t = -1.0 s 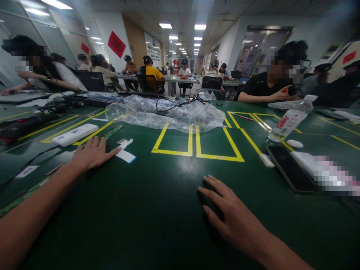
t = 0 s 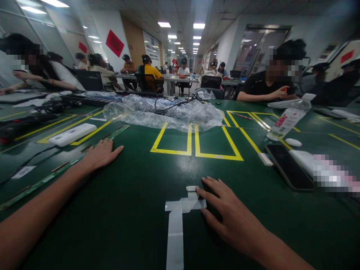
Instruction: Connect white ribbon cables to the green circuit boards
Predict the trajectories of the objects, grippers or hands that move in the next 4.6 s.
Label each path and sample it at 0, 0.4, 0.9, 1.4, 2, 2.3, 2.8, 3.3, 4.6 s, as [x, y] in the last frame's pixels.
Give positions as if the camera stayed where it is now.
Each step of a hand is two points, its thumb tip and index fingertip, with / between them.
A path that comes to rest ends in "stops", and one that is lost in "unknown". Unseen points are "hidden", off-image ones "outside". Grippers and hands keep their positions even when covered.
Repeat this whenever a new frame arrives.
white ribbon cable with blue tip: [177, 221] [176, 223] [174, 221] [173, 217] [178, 219] [177, 220] [177, 223] [134, 160] [178, 213]
long green circuit board: [83, 157] [164, 176] [167, 179] [167, 180] [164, 181] [164, 179] [167, 179] [100, 157] [67, 158]
left hand: [126, 146]/[119, 141] [182, 211]/[193, 182] [185, 192]/[190, 187] [185, 189]/[186, 191] [185, 191]/[191, 189] [186, 195]/[195, 183] [186, 202]/[193, 182] [132, 152]/[131, 148] [143, 154]/[135, 142]
right hand: [205, 211]/[196, 188] [205, 213]/[195, 190] [203, 216]/[193, 190] [202, 214]/[193, 189] [205, 205]/[195, 185] [207, 199]/[198, 181] [207, 197]/[198, 182] [210, 195]/[202, 180] [207, 207]/[197, 186]

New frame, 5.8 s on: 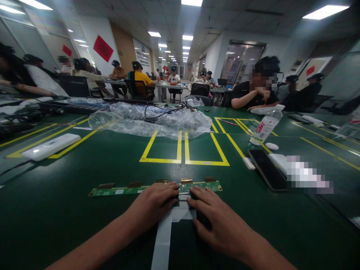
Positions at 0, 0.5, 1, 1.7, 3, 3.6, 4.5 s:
white ribbon cable with blue tip: [166, 227] [167, 226] [166, 226] [152, 201] [103, 162] [161, 214] [170, 234]
long green circuit board: [156, 188] [157, 189] [156, 190] [130, 183] [61, 170] [74, 168] [149, 181]
left hand: [173, 200]/[182, 193] [177, 198]/[183, 194] [177, 198]/[182, 197] [155, 184]/[157, 173] [101, 158]/[94, 154] [162, 209]/[161, 173] [169, 202]/[169, 176]
right hand: [198, 222]/[184, 200] [197, 221]/[184, 198] [196, 218]/[184, 197] [199, 209]/[190, 190] [199, 212]/[189, 196] [199, 212]/[189, 196] [196, 217]/[186, 204]

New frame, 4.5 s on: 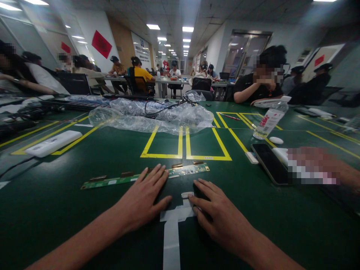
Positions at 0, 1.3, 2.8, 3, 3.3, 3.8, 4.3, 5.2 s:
white ribbon cable with blue tip: [172, 227] [167, 224] [130, 172] [107, 164] [99, 159] [139, 184] [169, 217] [169, 223]
long green circuit board: [148, 175] [159, 185] [99, 170] [76, 165] [63, 165] [66, 162] [66, 162] [156, 180]
left hand: [171, 197]/[171, 171] [177, 194]/[183, 187] [130, 163]/[125, 155] [106, 152]/[102, 152] [98, 151]/[86, 159] [142, 173]/[133, 154] [131, 159]/[124, 147] [175, 197]/[184, 183]
right hand: [198, 211]/[187, 199] [196, 210]/[185, 193] [201, 205]/[191, 191] [201, 204]/[191, 192] [200, 206]/[191, 193] [199, 207]/[190, 193] [197, 208]/[188, 187] [192, 219]/[184, 196]

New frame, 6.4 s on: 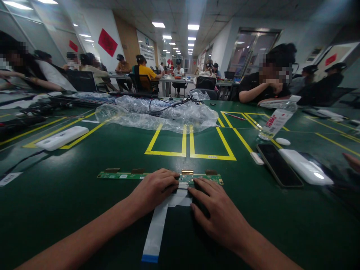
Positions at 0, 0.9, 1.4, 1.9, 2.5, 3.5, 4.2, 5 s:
white ribbon cable with blue tip: [160, 212] [164, 215] [156, 182] [107, 155] [126, 166] [170, 213] [168, 217] [165, 212]
long green circuit board: [160, 177] [160, 178] [135, 164] [72, 158] [68, 157] [102, 158] [164, 176] [164, 176]
left hand: [175, 187]/[180, 186] [176, 186]/[179, 185] [157, 171]/[157, 158] [108, 145]/[99, 148] [131, 158]/[118, 144] [139, 160]/[134, 148] [179, 199]/[186, 177] [178, 185]/[181, 180]
right hand: [195, 206]/[187, 189] [195, 204]/[187, 188] [201, 201]/[192, 187] [207, 194]/[200, 194] [223, 175]/[214, 183] [214, 188]/[204, 175] [194, 214]/[188, 188] [193, 213]/[186, 189]

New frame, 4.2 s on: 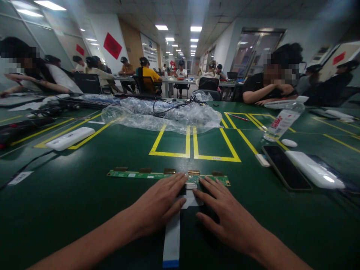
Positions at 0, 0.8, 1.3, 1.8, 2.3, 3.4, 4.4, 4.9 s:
white ribbon cable with blue tip: [174, 219] [170, 213] [171, 214] [171, 215] [167, 206] [115, 160] [176, 215] [176, 219]
long green circuit board: [169, 177] [168, 178] [167, 178] [167, 178] [158, 173] [78, 159] [128, 169] [162, 177]
left hand: [184, 201]/[190, 179] [182, 186]/[185, 182] [182, 185]/[185, 182] [182, 185]/[185, 182] [176, 186]/[182, 173] [117, 152]/[109, 146] unknown
right hand: [199, 216]/[193, 190] [198, 215]/[190, 191] [202, 205]/[195, 190] [201, 205]/[193, 189] [203, 204]/[195, 185] [207, 203]/[198, 190] [206, 206]/[196, 188] [203, 213]/[193, 191]

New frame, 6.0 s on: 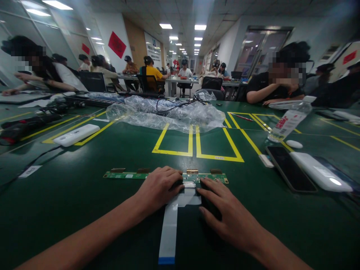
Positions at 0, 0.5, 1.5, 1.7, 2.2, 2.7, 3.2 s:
right hand: [202, 210]/[196, 189] [202, 211]/[195, 189] [203, 200]/[194, 187] [204, 203]/[194, 188] [205, 203]/[194, 188] [196, 209]/[189, 187] [197, 205]/[191, 184]

